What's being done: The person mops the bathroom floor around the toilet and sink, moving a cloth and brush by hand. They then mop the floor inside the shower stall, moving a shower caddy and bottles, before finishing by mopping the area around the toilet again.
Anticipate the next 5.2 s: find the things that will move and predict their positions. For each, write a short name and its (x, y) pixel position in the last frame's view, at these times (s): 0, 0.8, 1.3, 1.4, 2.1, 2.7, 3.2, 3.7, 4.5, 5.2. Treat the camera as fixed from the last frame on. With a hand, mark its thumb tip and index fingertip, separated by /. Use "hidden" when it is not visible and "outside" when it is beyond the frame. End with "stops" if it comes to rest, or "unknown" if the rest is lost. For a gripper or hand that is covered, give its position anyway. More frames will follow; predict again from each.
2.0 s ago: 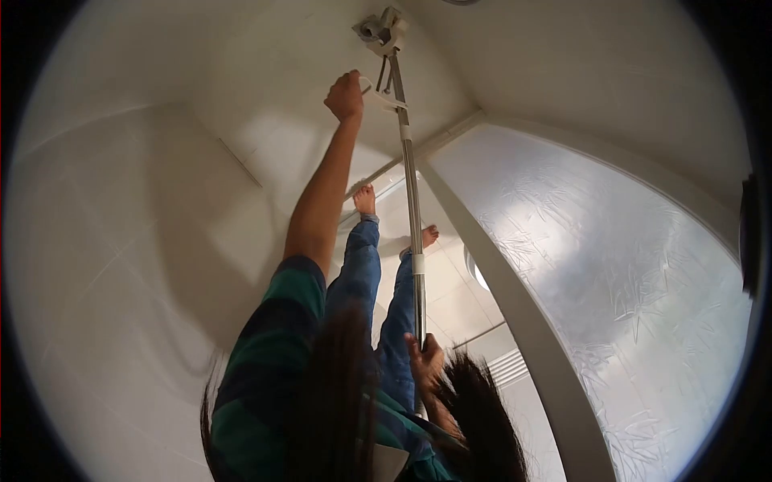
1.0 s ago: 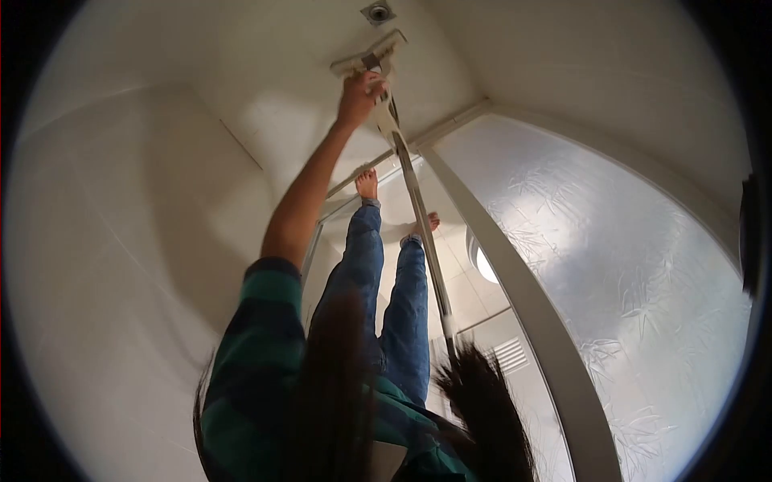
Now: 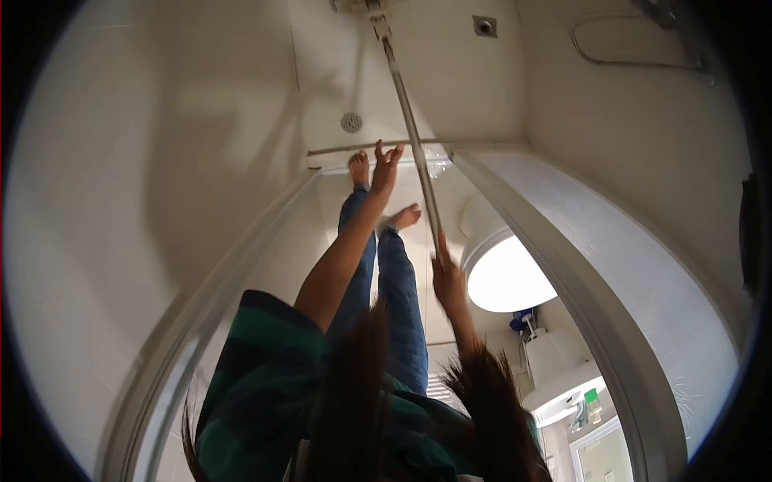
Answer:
sponge mop with metal handle: (416, 145) (375, 193) (394, 245) (407, 254) (421, 286) (419, 272) (418, 289) (423, 206) (409, 196) (379, 194)
left hand: (402, 147)/(379, 141) (398, 220)/(394, 220) (398, 216)/(370, 195) (416, 244)/(389, 223) (434, 267)/(419, 237) (425, 274)/(427, 256) (297, 157)/(301, 154) (323, 109)/(329, 107) (366, 191)/(380, 190) (325, 171)/(334, 169)
right hand: (435, 261)/(444, 232) (405, 345)/(417, 319) (429, 355)/(431, 323) (451, 372)/(453, 345) (395, 396)/(414, 374) (391, 402)/(409, 383) (406, 390)/(428, 369) (359, 361)/(373, 345) (328, 365)/(388, 330) (445, 376)/(446, 359)

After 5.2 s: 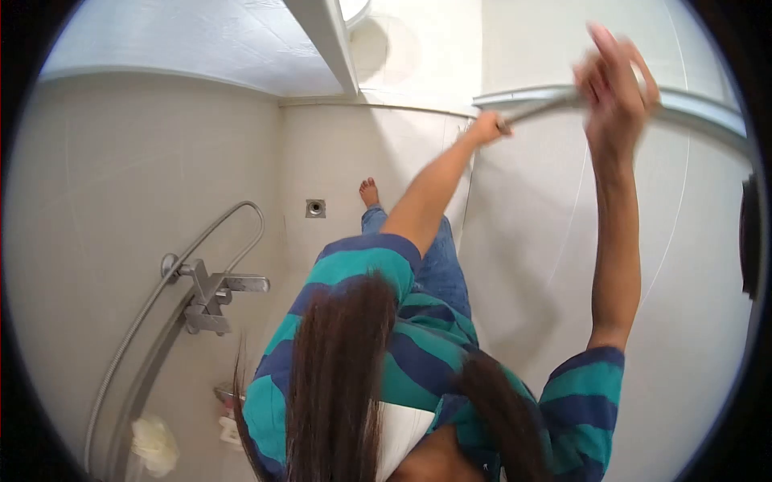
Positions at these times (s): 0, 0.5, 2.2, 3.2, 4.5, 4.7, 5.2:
sponge mop with metal handle: (507, 123) (374, 135) (360, 287) (322, 293) (411, 253) (419, 273) (446, 273)
left hand: (514, 136)/(503, 131) (384, 115)/(377, 107) (333, 205)/(330, 208) (339, 235)/(338, 238) (408, 223)/(405, 224) (414, 247)/(413, 246) (452, 264)/(454, 262)
right hand: (601, 46)/(581, 41) (150, 14)/(178, 57) outside/(312, 474) (216, 407)/(230, 400) (493, 342)/(484, 317) (505, 355)/(498, 335) (545, 352)/(540, 337)

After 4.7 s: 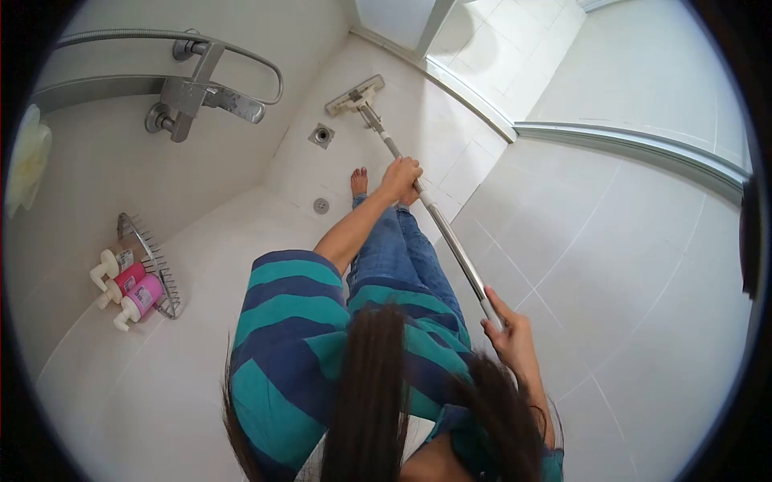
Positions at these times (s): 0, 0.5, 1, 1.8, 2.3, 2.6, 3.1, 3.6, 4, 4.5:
sponge mop with metal handle: (421, 193) (440, 221) (419, 187) (490, 226) (482, 158) (433, 110) (423, 176) (374, 226) (355, 241) (346, 236)
left hand: (418, 182)/(417, 181) (444, 225)/(446, 223) (413, 185)/(415, 183) (489, 229)/(490, 228) (473, 157)/(473, 155) (423, 113)/(424, 112) (412, 176)/(420, 165) (299, 155)/(299, 170) (290, 206)/(298, 206) (291, 214)/(293, 220)
right hand: (486, 322)/(491, 287) (521, 348)/(524, 325) (507, 318)/(508, 291) (531, 369)/(538, 342) (587, 271)/(574, 236) (547, 194)/(526, 163) (446, 216)/(455, 215) (467, 353)/(480, 345) (402, 350)/(404, 349) (360, 321)/(369, 322)

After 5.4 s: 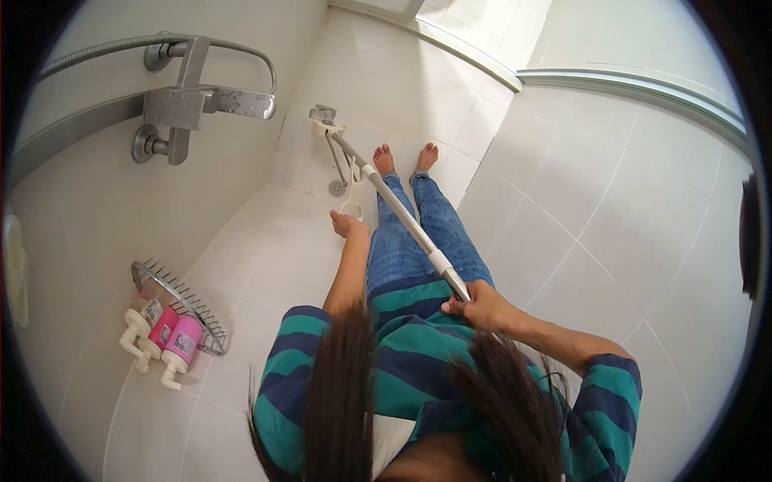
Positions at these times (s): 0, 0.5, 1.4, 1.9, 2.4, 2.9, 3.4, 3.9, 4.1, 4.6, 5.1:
sponge mop with metal handle: (403, 217) (405, 220) (460, 213) (590, 187) (636, 135) (599, 42) outside outside outside (549, 138) (496, 67)
left hand: (329, 212)/(341, 212) (345, 211)/(353, 211) (390, 138)/(386, 141) (569, 177)/(568, 172) (591, 144)/(587, 142) (528, 64)/(520, 61) outside outside outside (513, 132)/(515, 124) (443, 67)/(440, 65)
right hand: (445, 304)/(460, 310) (437, 299)/(450, 305) (548, 352)/(550, 349) (612, 195)/(607, 207) unknown

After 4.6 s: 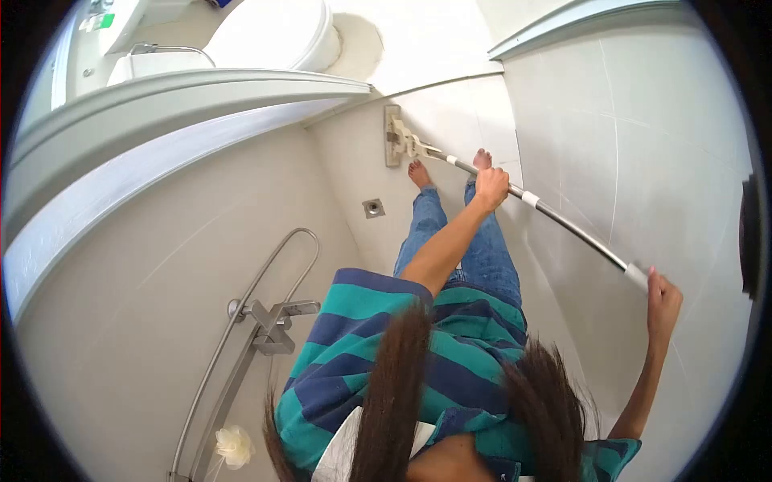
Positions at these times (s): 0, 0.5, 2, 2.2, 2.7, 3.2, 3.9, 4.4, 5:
sponge mop with metal handle: (519, 193) (428, 169) (597, 189) (579, 151) (344, 152) (438, 234) (489, 252) (562, 279) (466, 278)
left hand: (498, 183)/(496, 173) (406, 167)/(402, 168) (582, 178)/(580, 172) (570, 147)/(566, 142) (373, 132)/(364, 130) (435, 216)/(434, 211) (480, 227)/(479, 227) (557, 244)/(552, 243) (495, 227)/(489, 218)
right hand: (657, 264)/(657, 290) (561, 192)/(567, 208) (698, 343)/(698, 334) unknown

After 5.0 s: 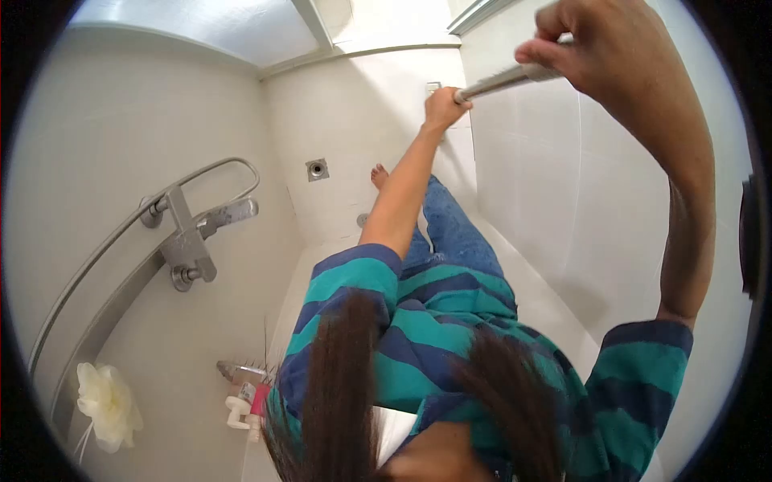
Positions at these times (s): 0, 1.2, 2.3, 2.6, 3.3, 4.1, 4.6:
sponge mop with metal handle: (464, 94) (381, 172) (337, 105) (267, 170) (295, 249) (472, 185) (426, 205)
left hand: (471, 106)/(463, 101) (372, 157)/(365, 151) (375, 97)/(372, 97) (301, 144)/(299, 146) (309, 200)/(306, 202) (454, 178)/(451, 175) (326, 206)/(314, 215)
right hand: (550, 65)/(573, 67) (566, 234)/(595, 225) (212, 206)/(213, 191) (177, 343)/(172, 327) (287, 415)/(271, 400) (536, 194)/(540, 158) (476, 231)/(479, 220)

